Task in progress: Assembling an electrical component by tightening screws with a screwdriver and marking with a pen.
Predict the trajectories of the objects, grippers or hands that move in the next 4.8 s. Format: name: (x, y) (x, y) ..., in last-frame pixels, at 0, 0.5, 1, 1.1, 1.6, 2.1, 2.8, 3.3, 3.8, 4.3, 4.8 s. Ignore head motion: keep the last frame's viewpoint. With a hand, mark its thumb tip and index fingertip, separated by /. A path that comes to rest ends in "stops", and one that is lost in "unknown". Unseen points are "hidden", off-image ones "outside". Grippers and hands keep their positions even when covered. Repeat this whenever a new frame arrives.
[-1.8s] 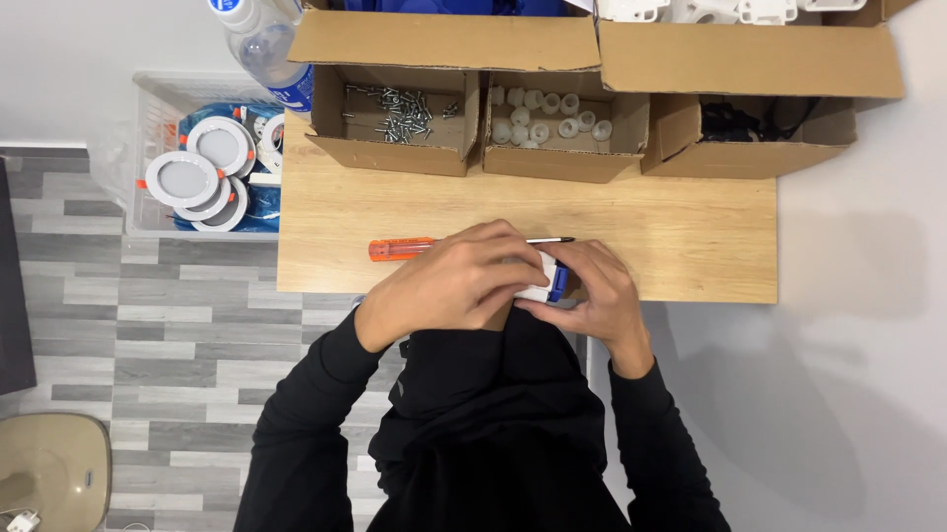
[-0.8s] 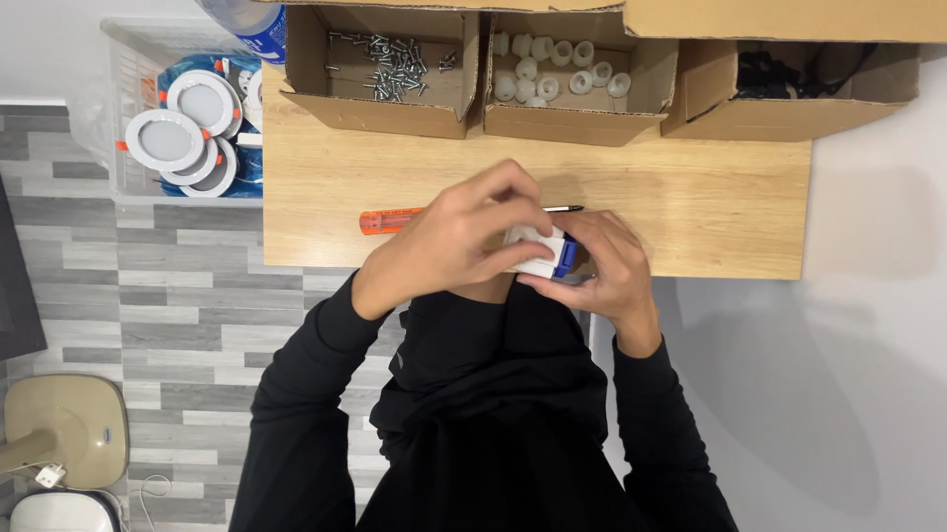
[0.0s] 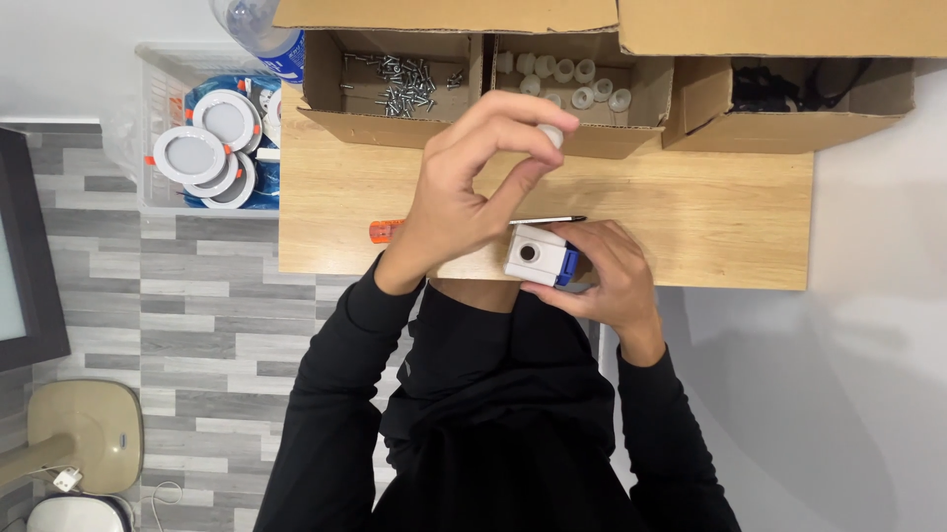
white plastic cap nut: (549, 137) (568, 97) (580, 67) hidden hidden hidden hidden hidden hidden hidden hidden
orange-handled screwdriver: (478, 226) (478, 226) (478, 226) (478, 226) (477, 226) (460, 218) (558, 360) (694, 333) (682, 329) (682, 327) (678, 322)
left hand: (553, 155)/(558, 160) (576, 111)/(562, 114) (571, 99)/(593, 80) (569, 114)/(589, 93) (462, 231)/(465, 219) (434, 236)/(438, 220) (589, 377)/(588, 344) (575, 297)/(570, 244) (562, 283)/(564, 243) stops
right hand: (519, 283)/(554, 230) (520, 284)/(555, 229) (519, 284)/(555, 229) (519, 284)/(555, 229) (524, 279)/(551, 227) (520, 290)/(556, 220) (622, 389)/(634, 355) (773, 373)/(788, 357) (761, 357)/(773, 348) (763, 349)/(771, 341) (758, 337)/(738, 339)

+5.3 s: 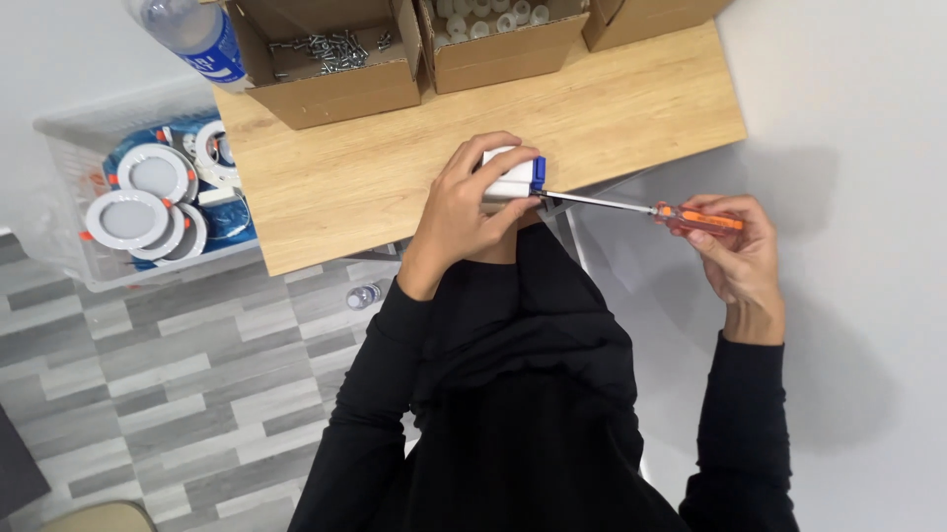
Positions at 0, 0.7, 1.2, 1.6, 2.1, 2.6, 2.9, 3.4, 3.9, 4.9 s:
white and blue electrical socket: (512, 174) (514, 188) (524, 178) (523, 166) (518, 154) (511, 152) stops
orange-handled screwdriver: (641, 208) (634, 197) (647, 180) (639, 194) (643, 198) (648, 201) (652, 191) stops
left hand: (538, 195)/(536, 154) (537, 211)/(539, 170) (553, 201)/(548, 149) (551, 187)/(545, 138) (550, 170)/(537, 132) (539, 166)/(530, 129) stops
right hand: (700, 231)/(708, 209) (717, 193)/(694, 186) (711, 180)/(709, 159) (691, 192)/(697, 175) (698, 189)/(693, 186) (709, 163)/(693, 179) (713, 183)/(720, 168) (712, 175)/(715, 167) (710, 170)/(705, 169) (715, 179)/(707, 168)

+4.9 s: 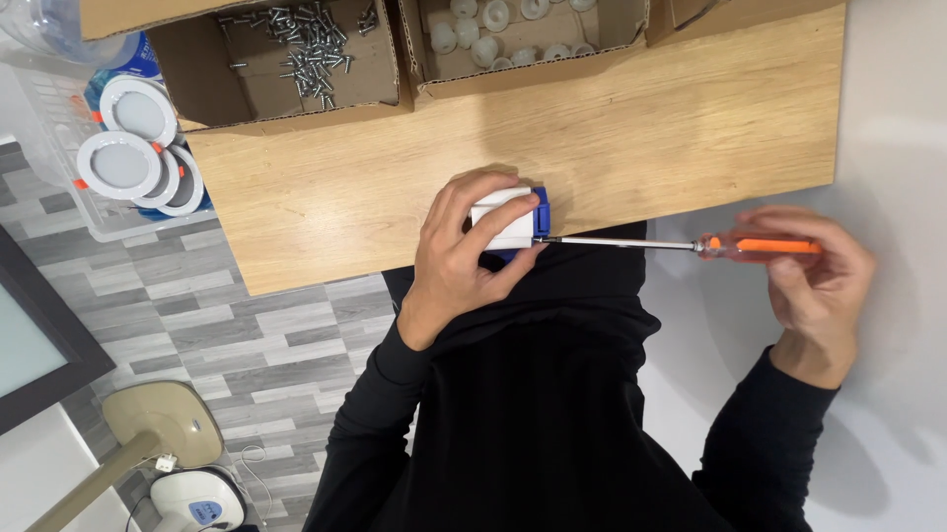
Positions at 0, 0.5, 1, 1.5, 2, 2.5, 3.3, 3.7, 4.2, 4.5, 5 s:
orange-handled screwdriver: (681, 245) (692, 249) (701, 250) (708, 239) (721, 228) (709, 222) (681, 228) (678, 228) (670, 235) stops
left hand: (543, 232)/(534, 197) (544, 234)/(534, 197) (549, 254)/(548, 251) (362, 116)/(355, 113) (531, 244)/(509, 173) (550, 248)/(525, 183) (520, 235)/(528, 211) stops
right hand: (768, 254)/(764, 231) (761, 272)/(783, 264) (777, 272)/(799, 266) (787, 265)/(812, 258) (821, 253)/(828, 227) (824, 237)/(819, 222) (783, 235)/(783, 221) (773, 230)/(768, 216) (749, 242)/(741, 227) (738, 261)/(755, 233) (731, 251)/(744, 233)

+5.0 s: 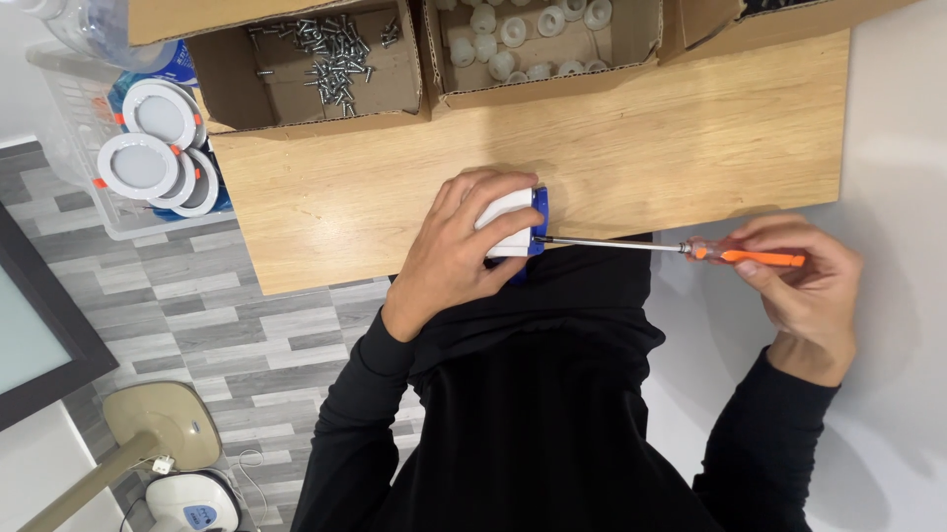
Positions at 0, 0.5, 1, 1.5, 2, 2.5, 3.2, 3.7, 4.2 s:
left hand: (529, 243)/(539, 216) (531, 243)/(539, 216) (531, 244)/(539, 215) (532, 244)/(540, 215) (531, 245)/(540, 214) (534, 242)/(541, 213) (548, 253)/(542, 217) (541, 244)/(542, 217) (541, 239)/(541, 213)
right hand: (737, 264)/(750, 246) (752, 242)/(744, 234) (761, 228)/(736, 240) (758, 251)/(751, 227) (749, 263)/(767, 247) (757, 242)/(755, 234) (752, 256)/(755, 244) (771, 243)/(743, 240) (743, 280)/(771, 270)

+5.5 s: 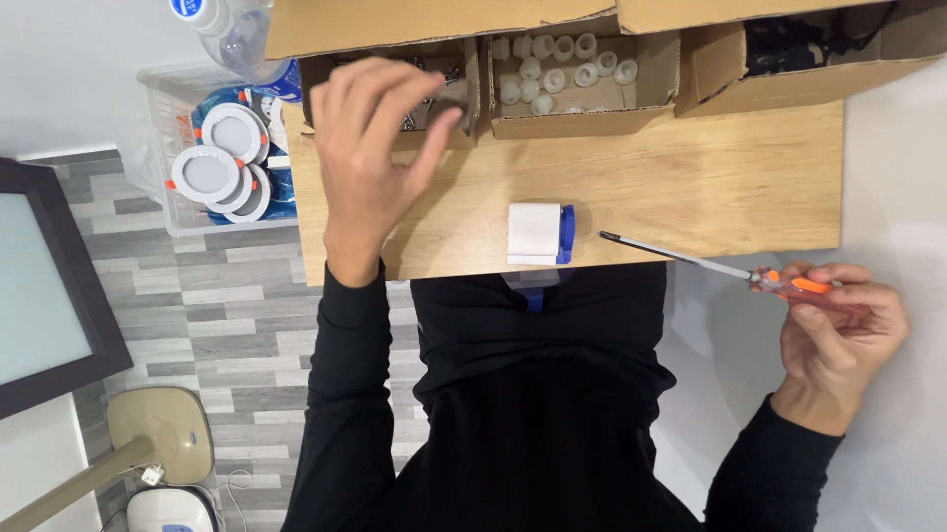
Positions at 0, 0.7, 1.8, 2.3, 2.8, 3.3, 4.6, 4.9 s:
orange-handled screwdriver: (732, 272) (728, 264) (710, 282) (695, 292) (697, 290) (687, 296) (691, 292) (695, 290)
left hand: (458, 107)/(443, 87) (568, 258)/(555, 200) (570, 267)/(568, 251) (568, 265)/(578, 248) stops
right hand: (800, 307)/(835, 302) (844, 279)/(836, 265) (830, 291)/(815, 276) (788, 276)/(763, 303) (765, 309)/(784, 290) (762, 287)/(747, 289) (794, 275)/(756, 273) (763, 301)/(771, 288)

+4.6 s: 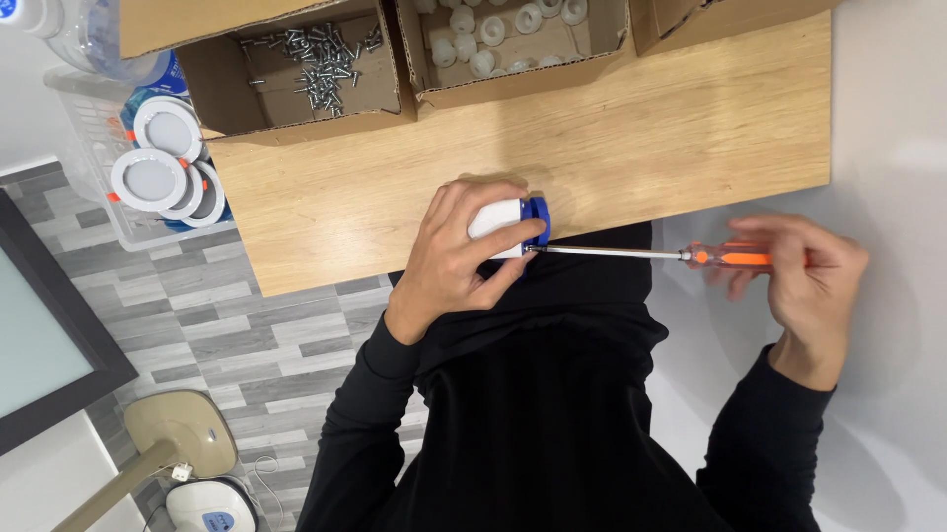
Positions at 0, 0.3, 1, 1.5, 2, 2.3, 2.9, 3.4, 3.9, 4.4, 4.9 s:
orange-handled screwdriver: (670, 254) (675, 251) (675, 252) (669, 256) (675, 250) (675, 252) (673, 248) (682, 253) (686, 255) (697, 250) (703, 243)
small silver screw: (528, 247) (527, 248) (526, 249) (525, 250) (526, 248) (526, 249) (527, 249) (531, 249) (534, 248) (315, 104) hidden
left hand: (533, 246)/(540, 228) (531, 246)/(540, 228) (531, 247)/(540, 227) (534, 249)/(539, 227) (528, 251)/(541, 228) (523, 249)/(539, 226) (527, 247)/(541, 228) (533, 247)/(538, 231) (535, 245)/(531, 245) (321, 107)/(304, 117) (503, 244)/(479, 197)
right hand: (779, 227)/(739, 226) (748, 257)/(756, 241) (748, 261)/(759, 246) (751, 240)/(741, 240) (775, 235)/(743, 227) (749, 258)/(761, 244) (746, 254)/(751, 238) (751, 275)/(776, 278) (757, 278)/(784, 285) (769, 277)/(795, 283) (794, 272)/(809, 263)

